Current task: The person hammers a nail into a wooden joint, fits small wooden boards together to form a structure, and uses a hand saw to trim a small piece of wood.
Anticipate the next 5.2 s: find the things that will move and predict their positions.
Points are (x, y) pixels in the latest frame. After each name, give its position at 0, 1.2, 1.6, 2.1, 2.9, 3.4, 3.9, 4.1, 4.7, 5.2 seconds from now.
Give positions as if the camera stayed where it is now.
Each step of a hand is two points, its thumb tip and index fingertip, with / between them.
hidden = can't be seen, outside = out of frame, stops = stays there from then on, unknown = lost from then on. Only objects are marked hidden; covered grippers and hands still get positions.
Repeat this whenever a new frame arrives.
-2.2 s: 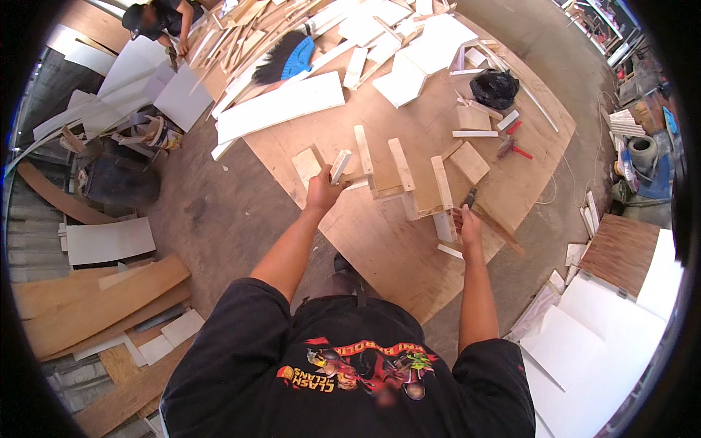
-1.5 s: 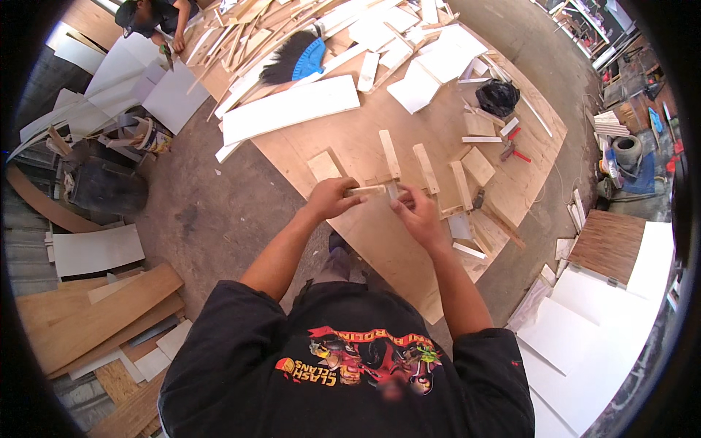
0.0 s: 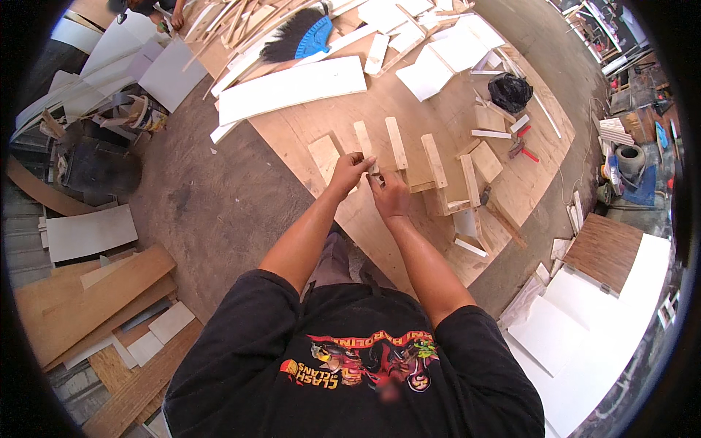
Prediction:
hammer with wooden handle: (502, 218) (502, 218) (502, 218) (502, 218) (490, 221) (523, 194) (427, 188) (417, 209) (399, 247) (401, 244)
short pale wooden post: (364, 141) (360, 144) (355, 144) (344, 145) (349, 147) (352, 146) (361, 144) stops
left hand: (374, 159)/(372, 162) (373, 161)/(367, 166) (368, 163)/(364, 165) (355, 161)/(352, 164) (360, 163)/(358, 163) (366, 163)/(365, 161) (373, 163)/(371, 163) (373, 161)/(370, 163) (372, 163)/(366, 162) (371, 163)/(368, 168)
right hand: (370, 177)/(378, 171) (368, 180)/(376, 174) (386, 187)/(398, 177) (481, 203)/(489, 198) (490, 233)/(498, 227) (513, 215)/(514, 215) (429, 212)/(437, 196) (423, 224)/(429, 218) (403, 256)/(409, 252) (404, 257)/(411, 251)

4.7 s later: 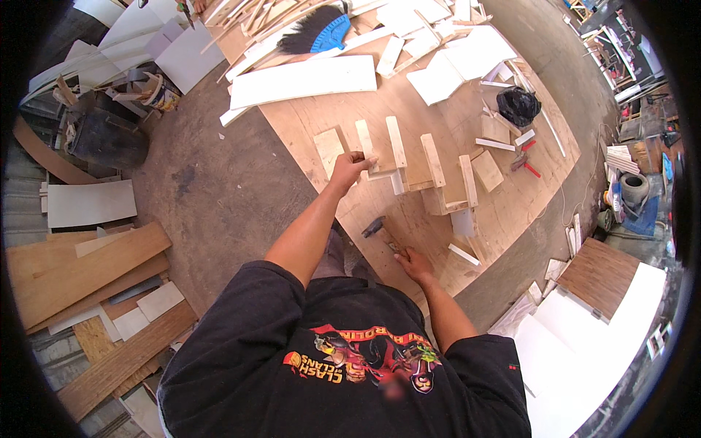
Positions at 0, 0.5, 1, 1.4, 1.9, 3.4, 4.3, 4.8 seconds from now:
hammer with wooden handle: (393, 246) (395, 244) (409, 202) (397, 190) (403, 190) (394, 186) (396, 191) (400, 199)
right hand: (396, 256)/(402, 253) (397, 257)/(405, 253) (411, 226)/(419, 215) (407, 213)/(411, 183) (410, 214)/(417, 185) (405, 215)/(408, 185) (405, 223)/(408, 192) (407, 225)/(414, 196)

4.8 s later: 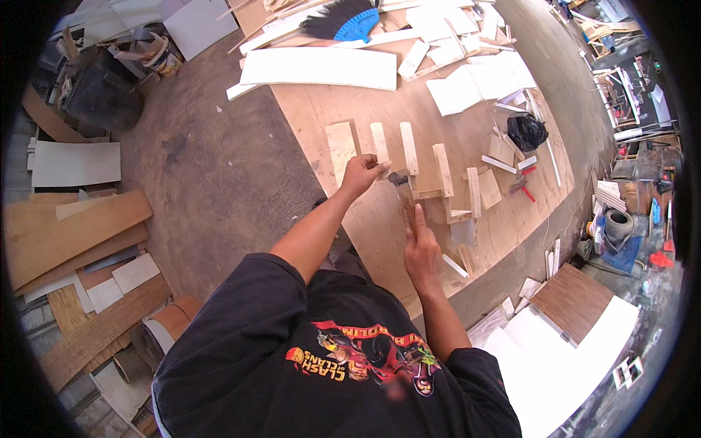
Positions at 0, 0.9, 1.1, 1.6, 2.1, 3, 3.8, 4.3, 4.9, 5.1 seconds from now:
hammer with wooden handle: (409, 206) (410, 203) (406, 196) (405, 188) (400, 199) (411, 192) (407, 204) (418, 199) (409, 241) (411, 256)
right hand: (410, 231)/(422, 204) (411, 232)/(425, 205) (410, 227)/(421, 198) (410, 225)/(424, 194) (409, 230)/(419, 202) (415, 224)/(430, 195) (408, 231)/(419, 202) (413, 228)/(427, 200) (408, 255)/(416, 237) (409, 269)/(415, 258)

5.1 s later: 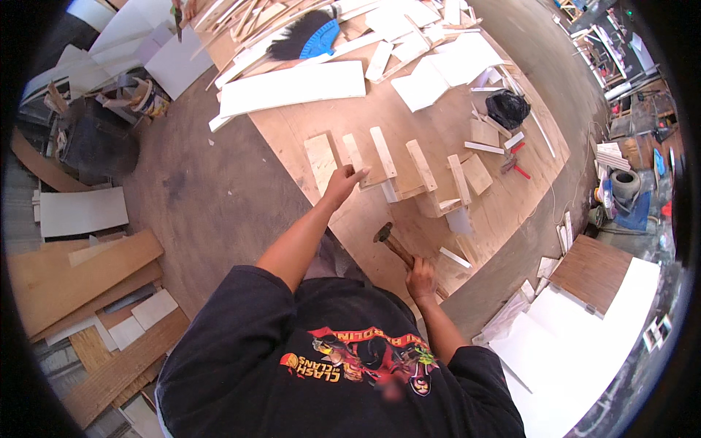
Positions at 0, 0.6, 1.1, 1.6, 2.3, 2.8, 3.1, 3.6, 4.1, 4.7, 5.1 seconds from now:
stepped wooden staircase model: (414, 191) (415, 192) (410, 188) (409, 210) (393, 265) (448, 276) (469, 272) (466, 255) (456, 209) (482, 194) (477, 191)
hammer with wooden handle: (403, 255) (446, 270) stops
short pale wooden post: (355, 157) (347, 153) (344, 154) (347, 150) (309, 189) (387, 178) (408, 185) (415, 171) (413, 135) (405, 125) (394, 127)
left hand: (369, 170)/(362, 176) (366, 178)/(350, 173) (367, 180)/(347, 172) (368, 195)/(352, 168) (367, 223)/(364, 210) (419, 229)/(420, 215) (435, 234)/(430, 217) (440, 231)/(436, 209) (434, 200)/(406, 175) (449, 144)/(410, 144) (423, 139)/(406, 160)
right hand: (410, 268)/(414, 256) (442, 234)/(466, 222) (449, 206)/(453, 204) (444, 246)/(446, 246) (412, 308)/(435, 298) (476, 288)/(478, 271) (486, 264)/(472, 255) (475, 236)/(463, 231) (467, 194)/(457, 194) (452, 170)/(448, 179) (446, 170)/(443, 180)

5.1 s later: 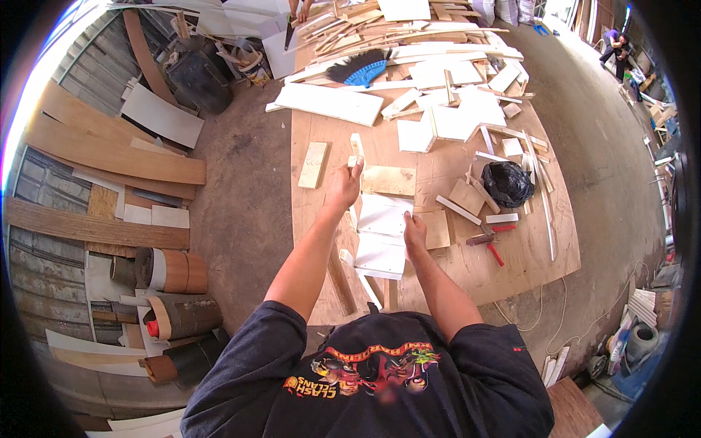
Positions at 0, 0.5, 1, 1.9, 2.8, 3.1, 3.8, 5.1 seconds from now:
stepped wooden staircase model: (383, 219) (383, 218) (389, 216) (399, 223) (393, 224) (391, 224) (378, 226) (384, 254)
short pale wooden post: (358, 149) (354, 151) (360, 151) (374, 160) (365, 160) (359, 162) (346, 162) (380, 186)
left hand: (362, 160)/(353, 176) (356, 160)/(348, 178) (369, 168)/(356, 180) (378, 184)/(386, 189) (375, 188)/(381, 191) (370, 184)/(378, 185) (347, 175)/(334, 160) (370, 236)/(357, 219)
right hand: (406, 212)/(401, 220) (405, 211)/(401, 220) (409, 209)/(405, 215) (406, 202)/(413, 185) (370, 194)/(372, 182) (407, 185)/(421, 174) (399, 192)/(417, 176) (411, 219)/(415, 213)

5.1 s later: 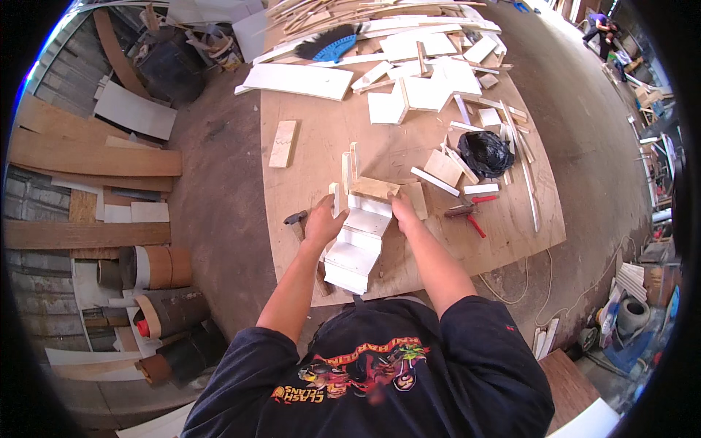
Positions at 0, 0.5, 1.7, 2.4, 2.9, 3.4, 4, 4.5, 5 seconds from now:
white-faced wooden strip: (435, 182) (439, 177) (361, 160) (354, 157) (354, 159) (354, 164) (371, 172) (427, 170) (419, 178)
left hand: (346, 211)/(332, 195) (347, 201)/(334, 195) (343, 160)/(346, 162) (341, 160)/(347, 162) (341, 162)/(347, 164) (343, 161)/(349, 163) (351, 153)/(349, 150) (433, 183)/(424, 181) (446, 193)/(437, 192)
right hand: (388, 193)/(393, 187) (426, 198)/(437, 188) (351, 170)/(355, 166) (346, 167)/(349, 164) (347, 166)/(355, 166) (351, 166)/(356, 164) (370, 175)/(370, 169) (426, 189)/(429, 180) (465, 186)/(471, 182)

